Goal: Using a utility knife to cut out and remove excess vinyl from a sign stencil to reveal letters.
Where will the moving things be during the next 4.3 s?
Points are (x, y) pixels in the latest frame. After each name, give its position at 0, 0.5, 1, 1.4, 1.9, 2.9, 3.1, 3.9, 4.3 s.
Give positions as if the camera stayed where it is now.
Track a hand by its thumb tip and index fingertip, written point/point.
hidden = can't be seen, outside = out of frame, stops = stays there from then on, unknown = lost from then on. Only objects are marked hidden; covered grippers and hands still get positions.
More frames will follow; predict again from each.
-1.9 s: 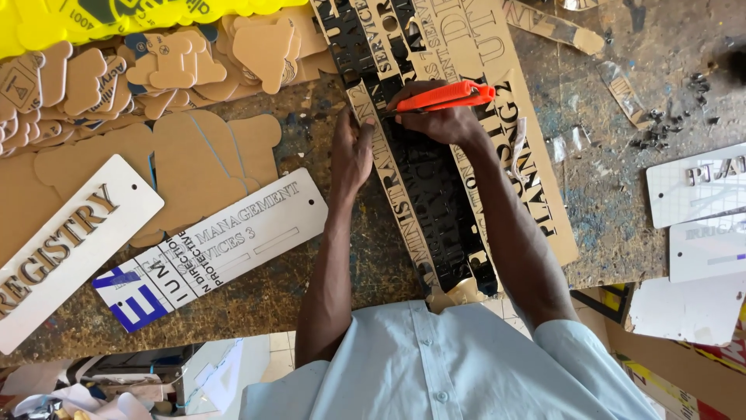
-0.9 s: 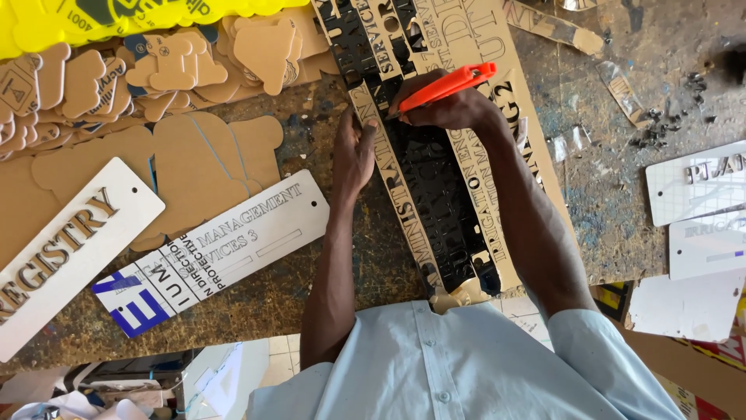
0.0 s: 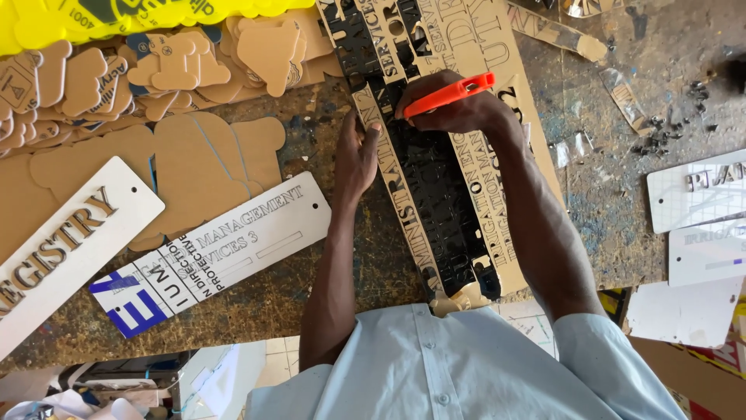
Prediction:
left hand: (376, 123)/(376, 124) (377, 123)/(375, 119) (376, 127)/(374, 114) (374, 127)/(371, 108) (374, 129)/(368, 107) (373, 109)/(364, 115) (372, 105)/(365, 114) (372, 107)/(364, 117) (363, 110)/(363, 111)
right hand: (412, 123)/(398, 117) (409, 128)/(391, 120) (405, 125)/(392, 116) (404, 125)/(389, 116) (403, 125)/(387, 115) (401, 98)/(400, 94) (399, 97)/(398, 93) (401, 100)/(401, 94) (388, 97)/(388, 90)

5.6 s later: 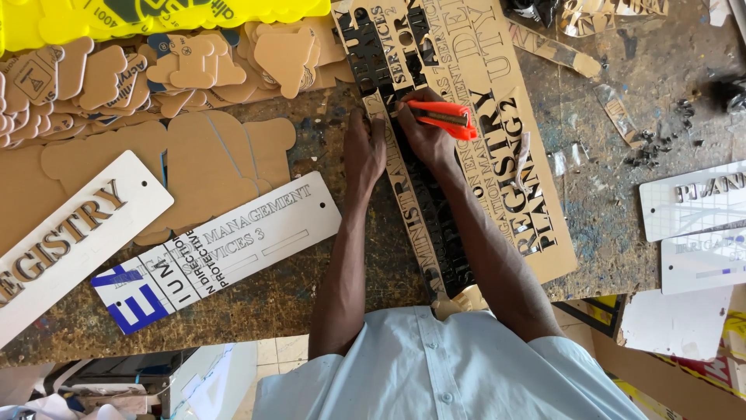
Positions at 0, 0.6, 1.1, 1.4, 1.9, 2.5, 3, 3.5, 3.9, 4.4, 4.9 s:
right hand: (396, 107)/(397, 102) (399, 108)/(401, 104) (389, 112)/(391, 106) (407, 104)/(407, 101) (397, 108)/(397, 102) (410, 99)/(411, 96) (400, 107)/(400, 102) (404, 106)/(405, 103) (402, 106)/(402, 103) (402, 101)/(405, 104) (392, 104)/(394, 105)

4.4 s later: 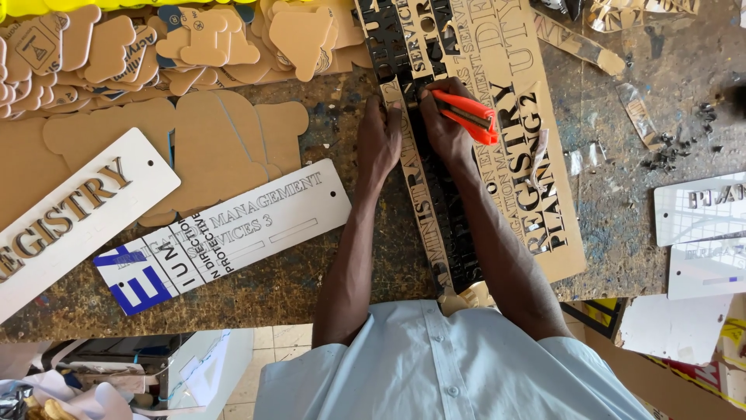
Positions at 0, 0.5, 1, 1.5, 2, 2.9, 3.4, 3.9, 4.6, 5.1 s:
orange utility knife: (466, 114) (460, 116) (457, 119) (476, 112) (476, 88) (471, 98) (467, 105) (470, 107) (468, 79) (462, 83)
right hand: (424, 91)/(426, 94) (413, 93)/(415, 95) (409, 98)/(413, 92) (425, 90)/(429, 91) (425, 83)/(422, 82) (420, 79)/(425, 79) (422, 85)/(424, 88) (422, 83)/(427, 85) (417, 69)/(418, 68) (415, 72)/(416, 72)

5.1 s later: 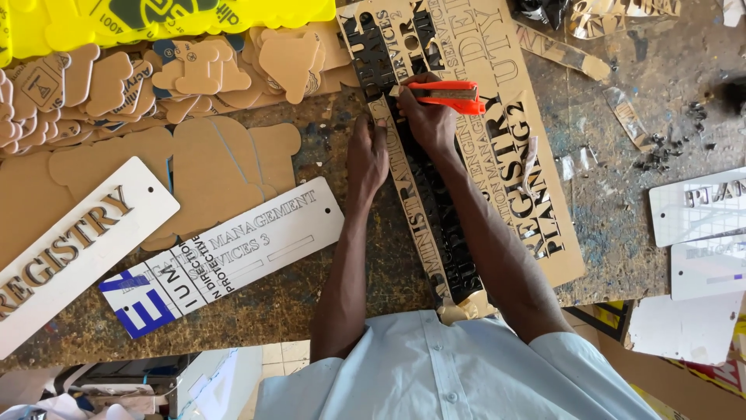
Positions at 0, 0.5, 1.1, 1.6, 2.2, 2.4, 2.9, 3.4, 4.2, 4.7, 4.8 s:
orange utility knife: (448, 96) (455, 98) (444, 105) (435, 111) (521, 156) (518, 155) (565, 178) (563, 191) (604, 180) (595, 182) (591, 186)
tan and black lettered stencil sheet: (459, 144) (459, 144) (459, 144) (459, 144) (459, 144) (466, 151) (474, 156) (472, 162) (482, 166) (496, 176) (501, 185)
left hand: (382, 122)/(383, 135) (382, 122)/(384, 132) (381, 122)/(381, 136) (382, 122)/(384, 132) (380, 128)/(378, 119) (387, 123)/(380, 109) (408, 147)/(383, 122) (412, 156)/(377, 134) (412, 176)/(382, 151) (434, 174)/(400, 146) (438, 175)/(402, 147)
right hand: (401, 88)/(403, 87) (407, 85)/(409, 85) (401, 89)/(405, 91) (392, 92)/(395, 95) (478, 123)/(475, 124) (474, 124)/(473, 124) (542, 149)/(526, 149) (530, 159)/(516, 157) (585, 146)/(581, 140) (563, 149)/(557, 138) (553, 156)/(547, 143)

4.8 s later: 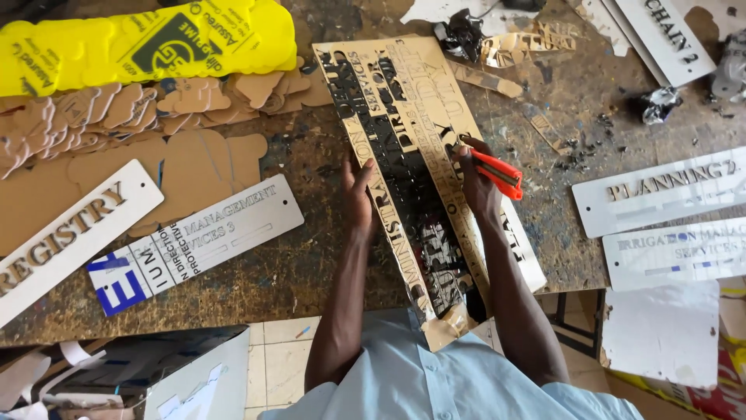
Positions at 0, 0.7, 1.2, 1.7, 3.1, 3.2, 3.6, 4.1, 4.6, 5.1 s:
orange utility knife: (495, 171) (477, 195) (450, 171) (439, 173) (438, 181) (438, 181) (440, 193) (388, 232) (356, 238) (358, 242)
tan and black lettered stencil sheet: (427, 177) (439, 182) (443, 194) (424, 181) (423, 182) (424, 184) (422, 184) (433, 190) (431, 202) (428, 205)
left hand: (366, 164)/(344, 149) (378, 177)/(356, 165) (371, 174)/(368, 172) (356, 156)/(348, 147) (340, 164)/(334, 149) (341, 171)/(336, 158) (337, 159)/(335, 145) (324, 158)/(330, 155) stops
right hand: (458, 146)/(459, 140) (433, 176)/(429, 158) (406, 149)/(400, 146) (396, 154)/(400, 147) (395, 172)/(394, 161) (395, 172)/(393, 160) (404, 169)/(406, 155) (386, 192)/(384, 180) (360, 215)/(369, 204) (369, 222)/(368, 197)

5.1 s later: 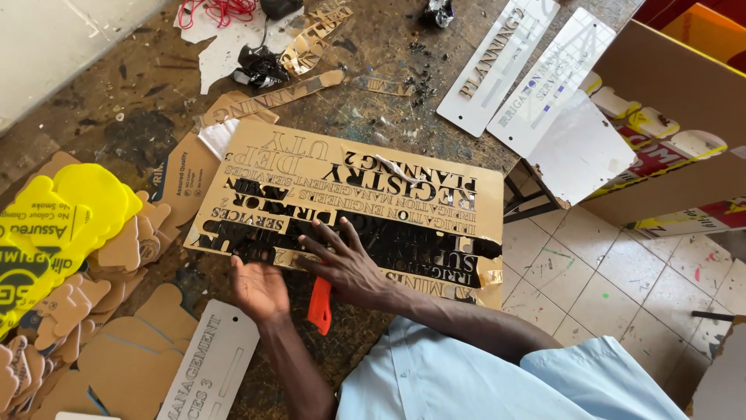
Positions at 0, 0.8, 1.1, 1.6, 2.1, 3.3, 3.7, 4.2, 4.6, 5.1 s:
orange utility knife: (321, 300) (313, 309) (319, 309) (322, 307) (321, 306) (350, 224) (358, 158) (360, 139) (388, 104) (414, 120)
tan and black lettered stencil sheet: (350, 219) (356, 219) (356, 221) (356, 213) (350, 213) (348, 214) (355, 214) (363, 218) (368, 199) (369, 217)
left hand: (236, 262)/(241, 256) (250, 267)/(266, 255) (279, 270)/(277, 255) (287, 276)/(278, 267) (288, 278)/(279, 265) (289, 270)/(277, 270) (289, 266)/(271, 272) (300, 267)/(275, 262) (302, 238)/(270, 236) (289, 204)/(247, 210)
right hand: (316, 276)/(296, 259) (324, 277)/(293, 257) (324, 281)/(297, 264) (338, 279)/(300, 261) (343, 287)/(299, 261) (347, 231)/(330, 212) (372, 167)/(369, 155) (374, 149)/(376, 139) (391, 125)/(393, 121) (409, 150)/(402, 153)

